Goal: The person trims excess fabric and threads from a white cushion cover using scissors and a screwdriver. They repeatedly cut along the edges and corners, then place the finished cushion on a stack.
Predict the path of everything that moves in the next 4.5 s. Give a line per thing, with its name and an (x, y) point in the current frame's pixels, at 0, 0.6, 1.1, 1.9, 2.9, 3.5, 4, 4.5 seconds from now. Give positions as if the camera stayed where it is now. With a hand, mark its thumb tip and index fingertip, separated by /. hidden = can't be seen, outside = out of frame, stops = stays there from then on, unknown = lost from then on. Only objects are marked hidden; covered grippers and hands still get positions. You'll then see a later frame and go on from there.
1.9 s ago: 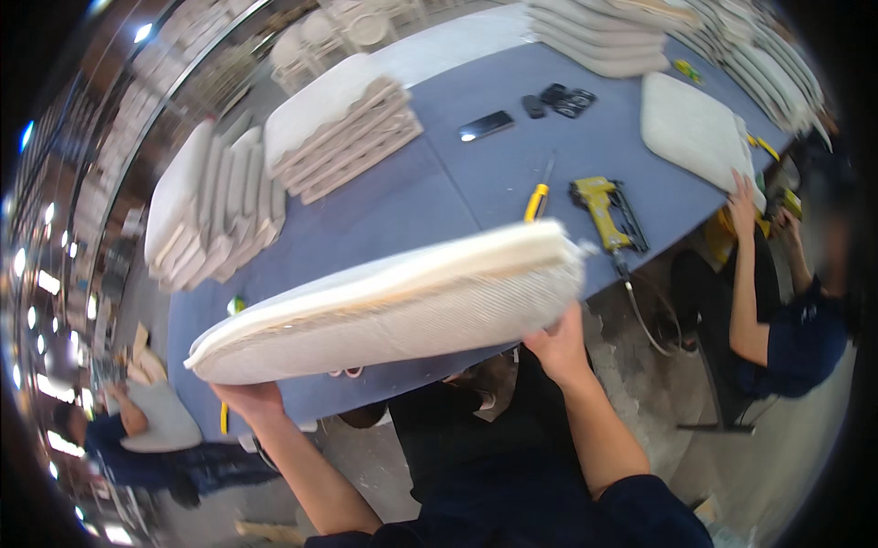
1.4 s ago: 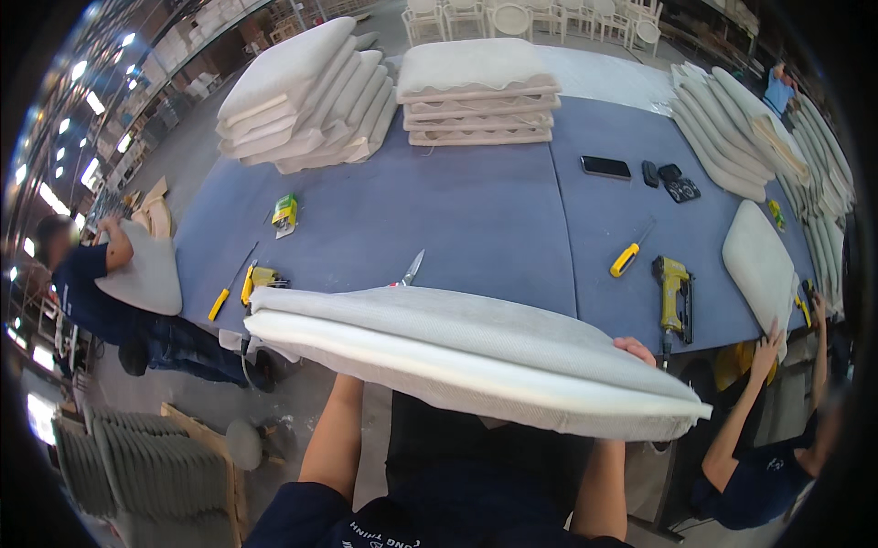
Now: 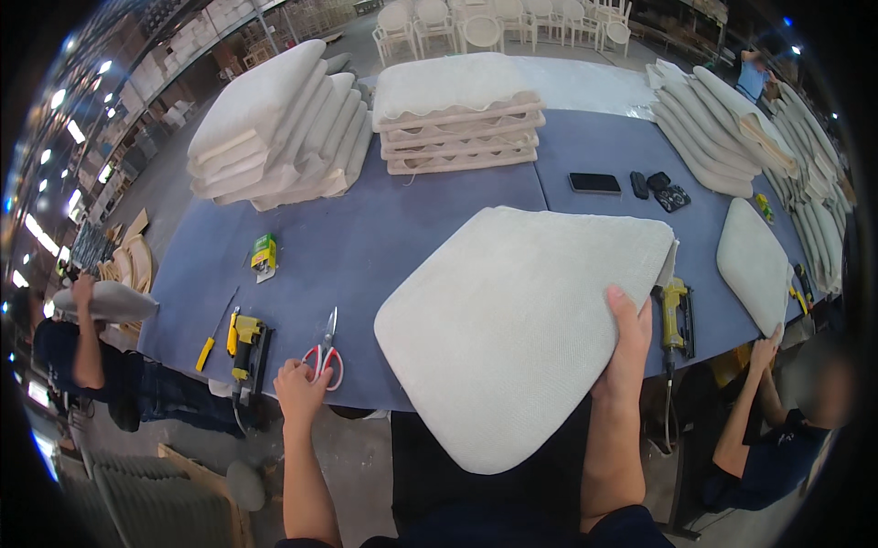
white fabric-covered cushion: (519, 329) (440, 319) (459, 362) (517, 331) (473, 296) stops
red and white scissors: (327, 349) (330, 348) (330, 348) (330, 348) (330, 348) (321, 359) (496, 420) (502, 416)
left hand: (327, 372)/(311, 378) (394, 397)/(446, 389) (394, 401)/(436, 376) (472, 285)/(461, 270) (356, 350)/(356, 351) (321, 367)/(313, 371) (506, 439)/(503, 433) (521, 437)/(518, 439)
right hand: (615, 288)/(616, 268) (496, 467)/(528, 353) (595, 397)/(513, 393) (474, 487)/(469, 464) (578, 350)/(577, 348) (577, 359)/(574, 365) (572, 383)/(574, 390) (577, 383)/(580, 392)

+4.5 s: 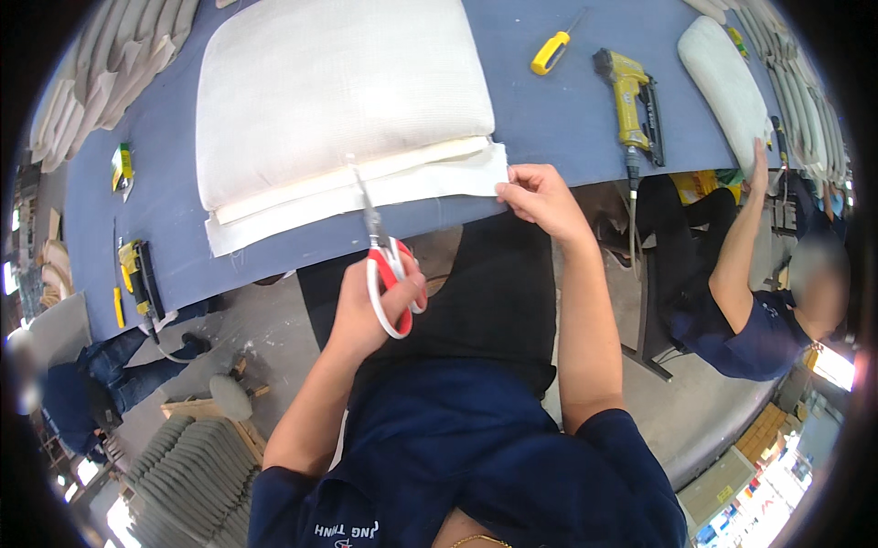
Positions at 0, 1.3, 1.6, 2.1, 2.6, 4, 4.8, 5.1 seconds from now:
red and white scissors: (381, 258) (499, 239) (500, 233) (454, 247) (236, 297) stops
left hand: (423, 280)/(420, 283) (522, 260)/(514, 271) (520, 253)/(513, 265) (474, 274)/(466, 258) (272, 297)/(266, 304) (263, 317)/(257, 316) stops
right hand: (497, 188)/(505, 200) (504, 190)/(508, 203) (504, 191)/(509, 202) (489, 218)/(487, 226) (297, 312)/(318, 306) (224, 249)/(230, 262) stops

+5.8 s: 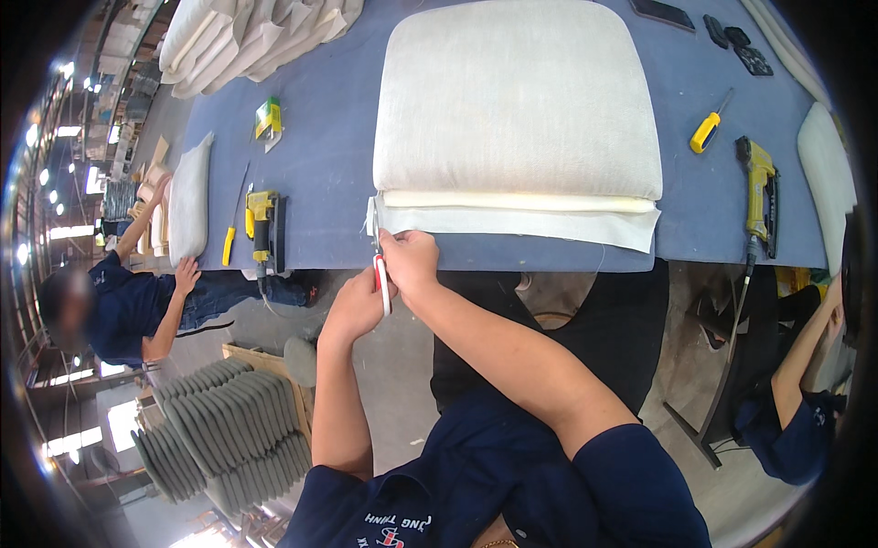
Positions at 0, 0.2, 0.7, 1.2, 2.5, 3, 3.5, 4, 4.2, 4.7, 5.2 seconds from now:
white fabric-covered cushion: (519, 118) (519, 118) (519, 118) (519, 118) (519, 118) (519, 118) (519, 118) (526, 109) (533, 116) (547, 160) (473, 172)
red and white scissors: (379, 260) (377, 260) (376, 260) (377, 256) (336, 185) (328, 165) (327, 203) stops
left hand: (393, 282)/(385, 286) (394, 282)/(387, 287) (390, 285)/(387, 290) (390, 279)/(389, 284) (347, 202)/(338, 191) (357, 185)/(350, 178) (389, 293)/(384, 290) (397, 143)/(400, 150) (431, 180)/(434, 184) (493, 293)/(485, 276) (208, 448)/(175, 339)
right hand: (383, 232)/(387, 246) (382, 234)/(386, 246) (383, 233)/(387, 246) (383, 231)/(386, 244) (442, 295)/(437, 303) (567, 270)/(566, 271) (566, 270)/(565, 273) (562, 265)/(559, 261) (557, 298)/(554, 288) (679, 185)/(701, 159) (544, 358)/(562, 327)

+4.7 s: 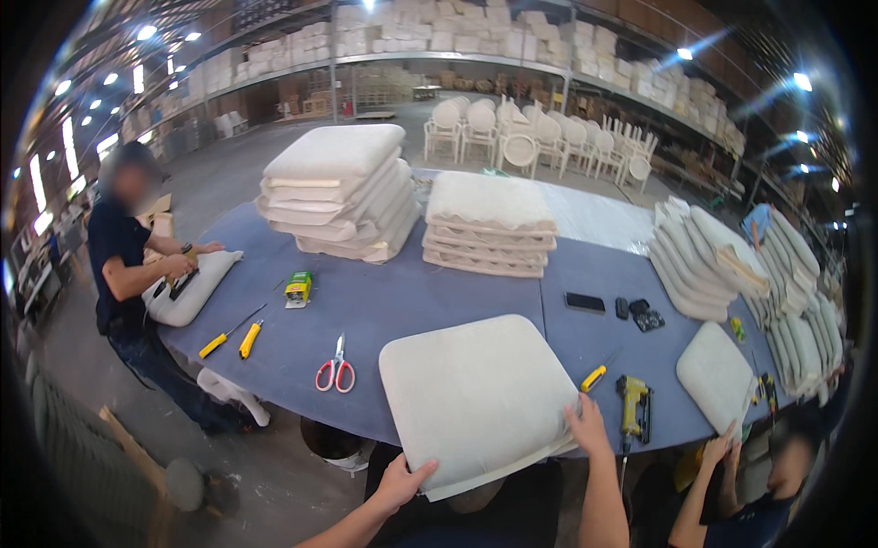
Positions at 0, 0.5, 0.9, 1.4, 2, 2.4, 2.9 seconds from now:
white fabric-covered cushion: (479, 400) (445, 384) (539, 410) (542, 373) (509, 319) (521, 318) (498, 340)
left hand: (435, 462)/(425, 458) (384, 397)/(386, 353) (467, 409)/(482, 386) (418, 381)/(448, 376) (325, 301)/(340, 289) (449, 292)/(447, 261) (609, 300)/(614, 273)
right hand: (566, 408)/(585, 393) (474, 491)/(483, 482) (603, 404)/(581, 372) (670, 346)/(649, 337) (613, 314)/(618, 302) (603, 318)/(606, 307) (605, 325)/(606, 312)

